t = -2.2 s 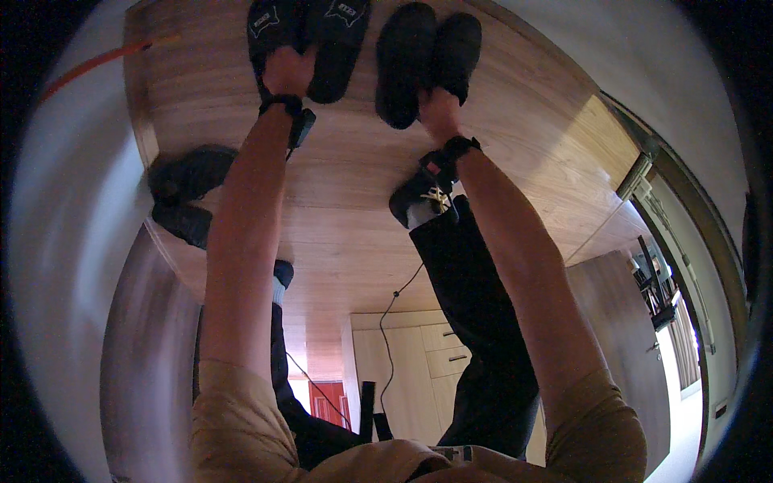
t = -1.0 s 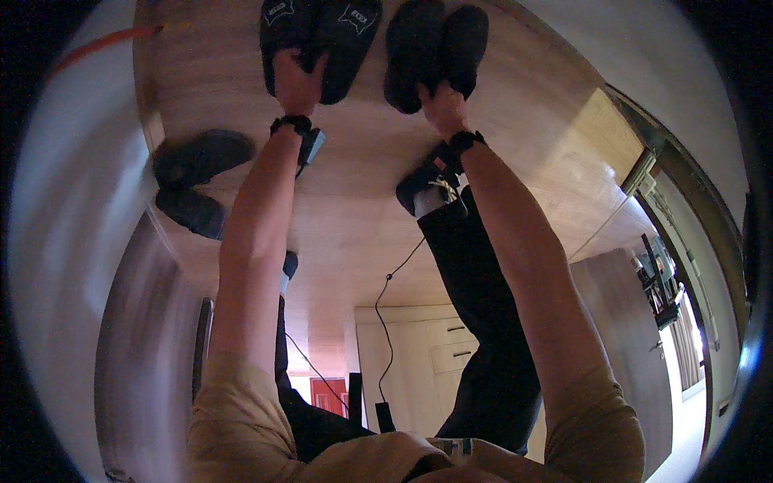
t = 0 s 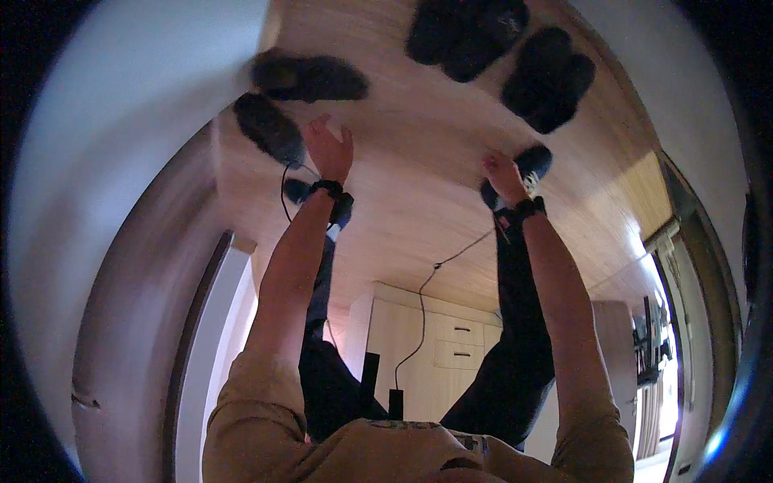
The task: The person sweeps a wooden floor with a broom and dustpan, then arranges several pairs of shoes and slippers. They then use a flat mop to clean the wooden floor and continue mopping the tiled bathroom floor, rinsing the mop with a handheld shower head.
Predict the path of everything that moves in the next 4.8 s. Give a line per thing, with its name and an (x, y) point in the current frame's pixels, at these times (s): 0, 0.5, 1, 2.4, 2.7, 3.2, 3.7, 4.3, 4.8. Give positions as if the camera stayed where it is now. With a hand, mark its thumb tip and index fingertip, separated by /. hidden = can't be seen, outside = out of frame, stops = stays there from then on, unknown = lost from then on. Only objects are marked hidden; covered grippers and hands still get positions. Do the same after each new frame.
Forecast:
black slipper with white logo: (437, 27) (437, 27) (437, 27) (437, 27) (437, 27) (437, 27) (449, 6) (467, 22) (564, 50)
black slipper with white logo: (486, 40) (486, 40) (486, 40) (486, 40) (486, 40) (486, 40) (502, 28) (514, 44) (588, 77)
dark slip-on shoe: (269, 128) (269, 128) (285, 133) (314, 62) (335, 1) outside stops
dark slip-on shoe: (309, 77) (309, 77) (320, 84) (350, 89) (380, 25) (391, 13) stops
left hand: (343, 127)/(323, 116) (251, 126)/(249, 126) (294, 128)/(295, 127) (315, 111)/(310, 104) (345, 40)/(335, 40) (350, 29)/(336, 24) (474, 30)/(451, 19) (471, 48)/(448, 41) (552, 102)/(557, 76)
right hand: (484, 163)/(485, 163) (430, 137)/(428, 129) (309, 109)/(309, 102) (449, 245)/(448, 236) (464, 240)/(463, 231) (469, 238)/(467, 228) (484, 241)/(483, 229) (494, 242)/(492, 227) (521, 239)/(522, 227)

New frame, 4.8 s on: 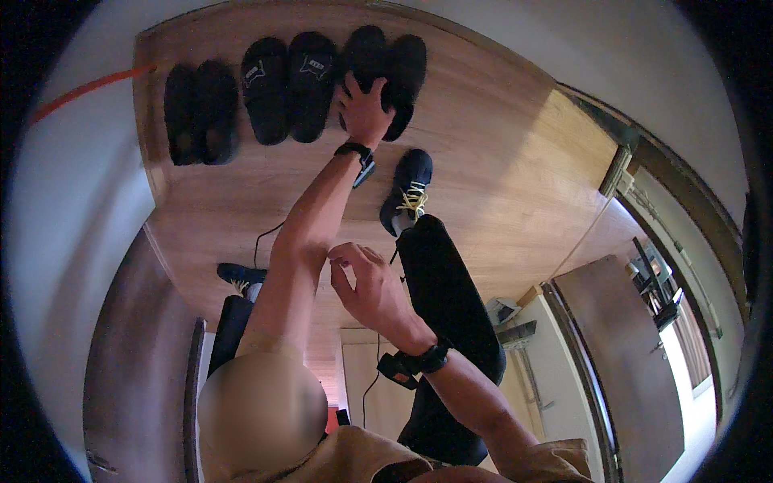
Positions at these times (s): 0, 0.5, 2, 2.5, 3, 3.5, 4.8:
black slipper with white logo: (266, 89) (266, 89) (266, 89) (266, 89) (266, 89) (306, 74) (334, 72)
black slipper with white logo: (310, 86) (310, 86) (310, 86) (310, 86) (310, 86) (352, 86) (376, 79)
plain black slipper: (362, 70) (390, 71) (416, 83) stops
plain black slipper: (403, 85) (429, 91) (449, 97) stops
dark slip-on shoe: (182, 114) (182, 114) (182, 114) (194, 111) (203, 79) (208, 86) (215, 98)
dark slip-on shoe: (216, 111) (216, 111) (216, 111) (232, 105) (246, 81) (268, 78) (268, 78)
left hand: (392, 105)/(383, 78) (412, 108)/(413, 87) (205, 138)/(185, 140) (217, 128)/(206, 125) (222, 102)/(212, 98) (346, 84)/(314, 54) (233, 149)/(215, 130)
right hand: (338, 269)/(337, 258) (355, 265)/(355, 253) (331, 270)/(330, 261) (325, 276)/(323, 265) (328, 276)/(327, 268) (335, 276)/(333, 266) (343, 287)/(341, 280)

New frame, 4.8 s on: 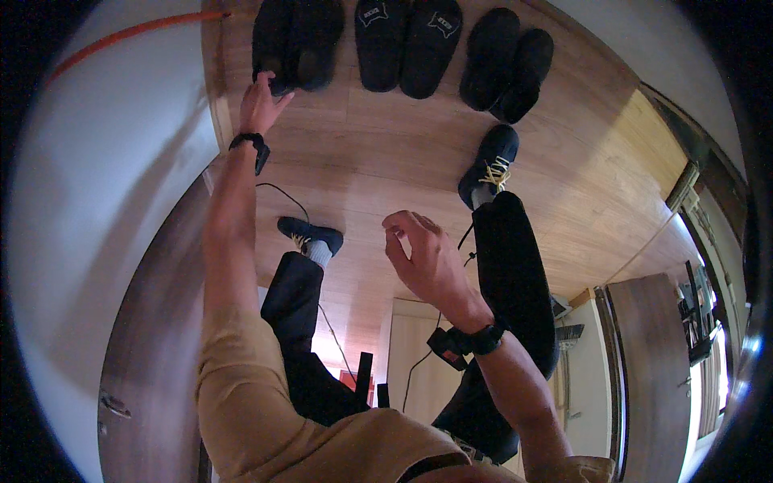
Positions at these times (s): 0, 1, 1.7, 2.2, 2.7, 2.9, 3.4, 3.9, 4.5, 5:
dark slip-on shoe: (273, 41) (312, 31) stops
flat mop with white and metal handle: hidden (689, 194) (689, 194) (689, 194) hidden hidden (735, 344) (715, 261) (720, 253) (677, 190)
left hand: (291, 93)/(272, 73) (290, 426)/(291, 404) (227, 415)/(204, 396) (712, 408)/(713, 397) unknown
right hand: (393, 236)/(392, 227) (636, 287)/(628, 284) (643, 456)/(642, 449) (693, 416)/(698, 412) unknown

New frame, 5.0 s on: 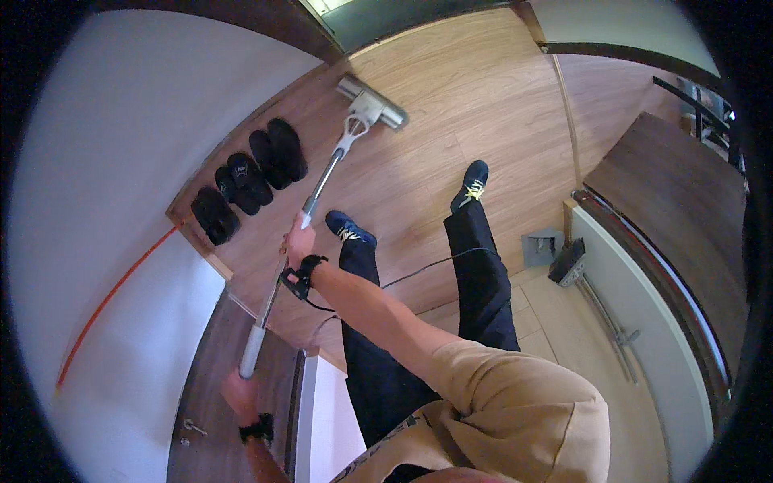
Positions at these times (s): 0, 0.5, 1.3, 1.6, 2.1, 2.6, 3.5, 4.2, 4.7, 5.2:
flat mop with white and metal handle: (371, 104) (466, 49) (560, 89) (457, 119) (517, 97) (384, 134) (580, 113) (574, 142) (583, 147) (626, 214)
left hand: (254, 373)/(246, 372) (343, 294)/(335, 294) (408, 243)/(397, 243) (305, 367)/(295, 364) (384, 330)/(376, 329) (307, 419)/(298, 421) (416, 264)/(405, 259) (435, 338)/(424, 341) (459, 350)/(446, 348) (582, 231)/(578, 221)
right hand: (307, 205)/(297, 224) (418, 126)/(404, 147) (504, 115)/(482, 122) (371, 202)/(359, 219) (447, 164)/(434, 180) (341, 237)/(329, 253) (510, 129)/(492, 137) (518, 190)/(503, 201) (522, 186)/(508, 193) (585, 192)/(579, 193)

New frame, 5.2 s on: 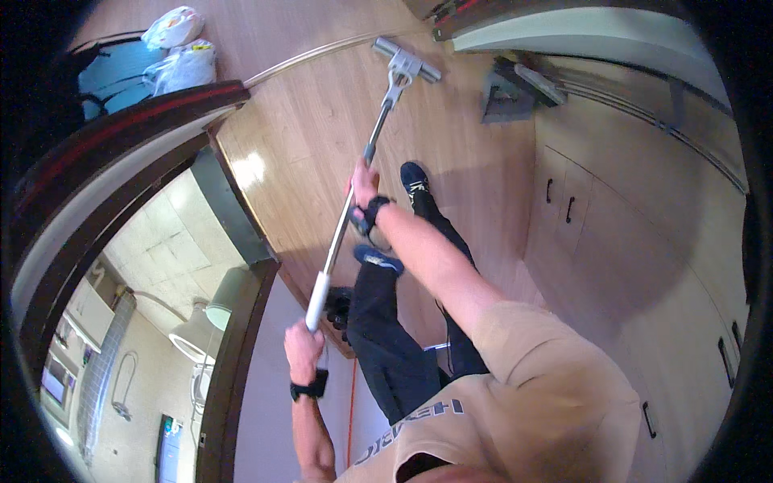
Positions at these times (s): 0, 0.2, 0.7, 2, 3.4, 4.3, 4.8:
flat mop with white and metal handle: (406, 62) (421, 45) (446, 76) (424, 50) (237, 78) (211, 165) (172, 231)
left hand: (315, 332)/(310, 330) (280, 298)/(274, 296) (207, 217)/(201, 217) (161, 197)/(156, 195) (149, 353)/(144, 351) (289, 402)/(285, 409) (325, 400)/(321, 400)
right hand: (360, 158)/(356, 180) (367, 117)/(359, 132) (392, 106)/(376, 114) (364, 82)/(358, 80) (222, 143)/(212, 160) (259, 229)/(264, 229) (240, 253)/(248, 258)

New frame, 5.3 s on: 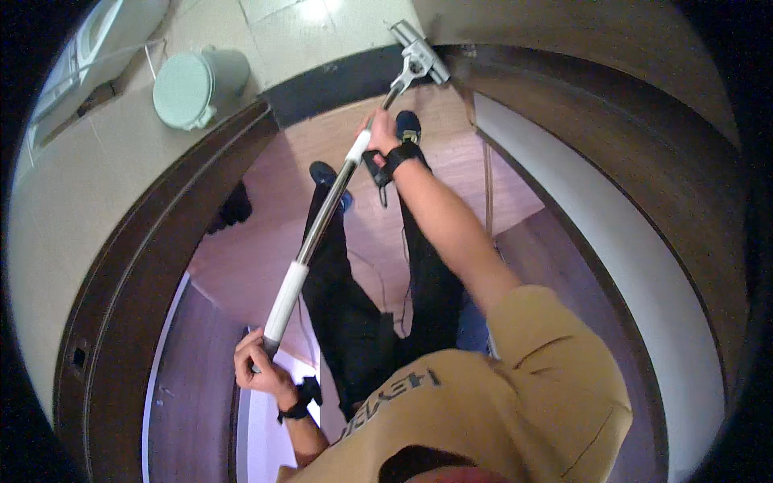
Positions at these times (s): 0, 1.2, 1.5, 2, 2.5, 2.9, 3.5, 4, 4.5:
flat mop with white and metal handle: (419, 54) (294, 109) (406, 77) (362, 84) (367, 47) (239, 107) (182, 102) (267, 67) (219, 81)
left hand: (258, 338)/(264, 339) (157, 482)/(190, 479) (165, 388)/(207, 401) (308, 396)/(294, 409) (486, 320)/(488, 339) (281, 354)/(280, 365) (205, 355)/(206, 363) (205, 314)/(202, 317) (243, 333)/(242, 347)
right hand: (379, 107)/(374, 111) (278, 151)/(277, 155) (365, 123)/(357, 125) (316, 177)/(315, 182) (354, 139)/(355, 149) (250, 188)/(257, 190) (195, 176)/(196, 189) (260, 138)/(256, 149) (224, 171)/(233, 167)

